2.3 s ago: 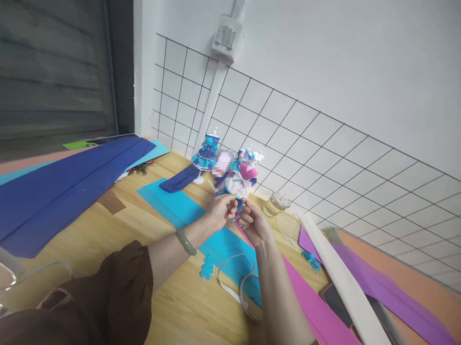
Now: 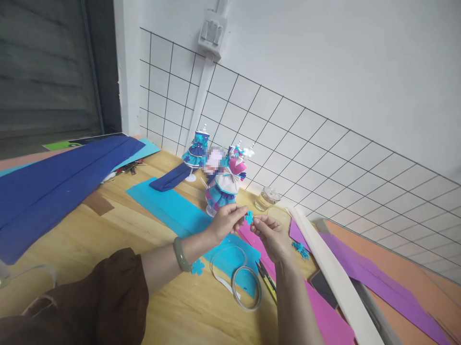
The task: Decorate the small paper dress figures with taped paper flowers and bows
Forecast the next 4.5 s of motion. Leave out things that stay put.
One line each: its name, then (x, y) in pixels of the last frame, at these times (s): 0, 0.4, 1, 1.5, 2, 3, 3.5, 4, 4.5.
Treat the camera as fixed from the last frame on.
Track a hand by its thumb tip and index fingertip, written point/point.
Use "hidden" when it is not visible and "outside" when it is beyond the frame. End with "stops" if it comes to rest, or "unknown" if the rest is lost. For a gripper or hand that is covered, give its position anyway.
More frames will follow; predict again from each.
blue paper flower: (249, 218) (249, 218) (250, 214) (251, 216) (248, 216) (242, 218) (231, 203) (230, 195) (229, 191)
blue paper flower: hidden hidden hidden (245, 209) (209, 268) (204, 264) stops
left hand: (250, 207)/(245, 217) (250, 210)/(247, 215) (249, 212)/(252, 217) (244, 204)/(243, 209) (215, 266)/(219, 260) (244, 218)/(237, 220) (235, 199)/(231, 202) (231, 193)/(227, 195) (228, 192)/(227, 197)
right hand: (255, 219)/(253, 220) (255, 219)/(253, 220) (254, 215)/(249, 223) (255, 217)/(252, 221) (253, 220)/(251, 224) (245, 222)/(243, 215) (244, 215)/(242, 216) (234, 194)/(235, 193) (235, 190)/(234, 192)

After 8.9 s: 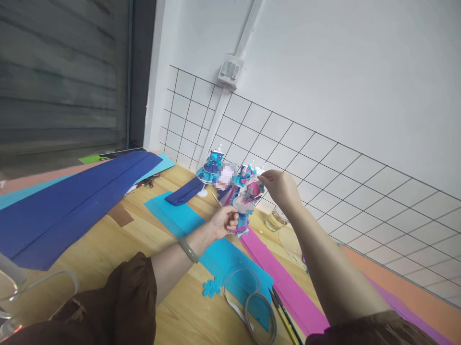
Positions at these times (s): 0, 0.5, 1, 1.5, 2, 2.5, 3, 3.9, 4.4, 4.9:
left hand: (237, 205)/(240, 212) (236, 205)/(240, 210) (223, 197)/(227, 201) (222, 195)/(226, 200) (233, 202)/(235, 207) (233, 201)/(236, 205) (221, 194)/(224, 198) stops
right hand: (261, 177)/(260, 180) (263, 176)/(260, 180) (263, 177)/(262, 180) (264, 177)/(264, 181) (261, 176)/(260, 180) (280, 183)/(276, 183) (261, 257)/(257, 255) (219, 290)/(217, 299) (223, 291)/(216, 299) (221, 288)/(215, 294)

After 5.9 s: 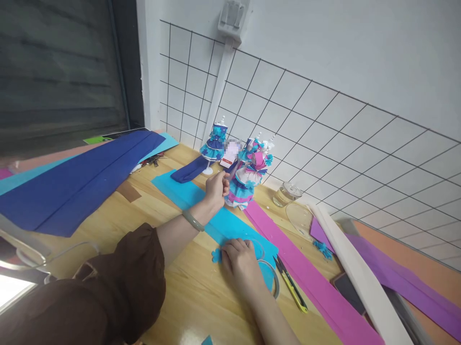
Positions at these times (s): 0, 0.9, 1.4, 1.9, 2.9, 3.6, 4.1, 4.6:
blue paper flower: (222, 251) (249, 232) (264, 229) (261, 225) (262, 227) stops
left hand: (227, 174)/(227, 176) (253, 177)/(253, 184) (264, 226)/(260, 227) (258, 221)/(257, 224) (257, 225)/(254, 231) (259, 228)/(254, 230) (259, 227)/(257, 233) (262, 227)/(253, 231)
right hand: (224, 250)/(221, 256) (255, 234)/(254, 233) (270, 229)/(267, 229) (264, 230)/(268, 223) (264, 232)/(271, 223) stops

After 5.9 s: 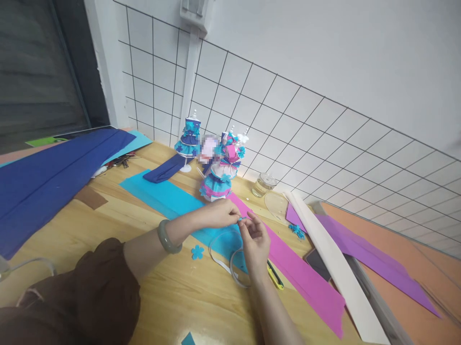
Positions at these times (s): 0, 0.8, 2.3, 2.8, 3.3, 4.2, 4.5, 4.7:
blue paper flower: (240, 219) (231, 212) (202, 247) (201, 242) stops
blue paper flower: hidden (236, 218) (234, 223) (232, 228) (232, 237) (249, 233) (250, 232) hidden
left hand: (239, 218)/(228, 219) (233, 208)/(229, 214) (209, 250)/(198, 246) (204, 236)/(201, 234) unknown
right hand: (241, 222)/(248, 213) (239, 223)/(245, 213) (234, 225)/(239, 215) (227, 229)/(230, 218) (223, 230)/(225, 218) (240, 224)/(241, 215) (248, 233)/(247, 227) (243, 238)/(243, 237)

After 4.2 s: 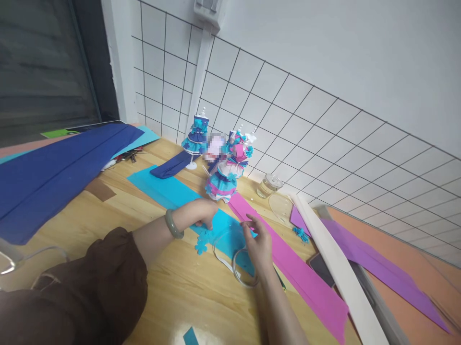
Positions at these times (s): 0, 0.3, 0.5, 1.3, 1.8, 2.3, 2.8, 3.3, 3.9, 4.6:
roll of double-sided tape: (245, 266) (245, 266) (247, 267) (249, 262) (252, 258) (253, 256) (254, 257) (254, 255) stops
small black scissors: (268, 262) (268, 262) (268, 262) (268, 262) (268, 262) (268, 262) (268, 262) (268, 262) (272, 250) (266, 242)
left hand: (210, 230)/(205, 226) (216, 225)/(207, 222) (221, 225)/(213, 223) (252, 239)/(245, 245) (250, 246)/(249, 245) (248, 245)/(251, 240) (243, 243)/(251, 242) (248, 240)/(253, 239) (250, 237)/(253, 232) (250, 239)/(255, 232)
right hand: (245, 224)/(246, 215) (253, 234)/(252, 228) (247, 238)/(246, 237) (245, 245)/(237, 244) (253, 240)/(250, 240) (253, 239)/(249, 241) (253, 236)/(249, 238) (268, 232)/(260, 236) (267, 252)/(273, 264) (263, 245)/(254, 244)

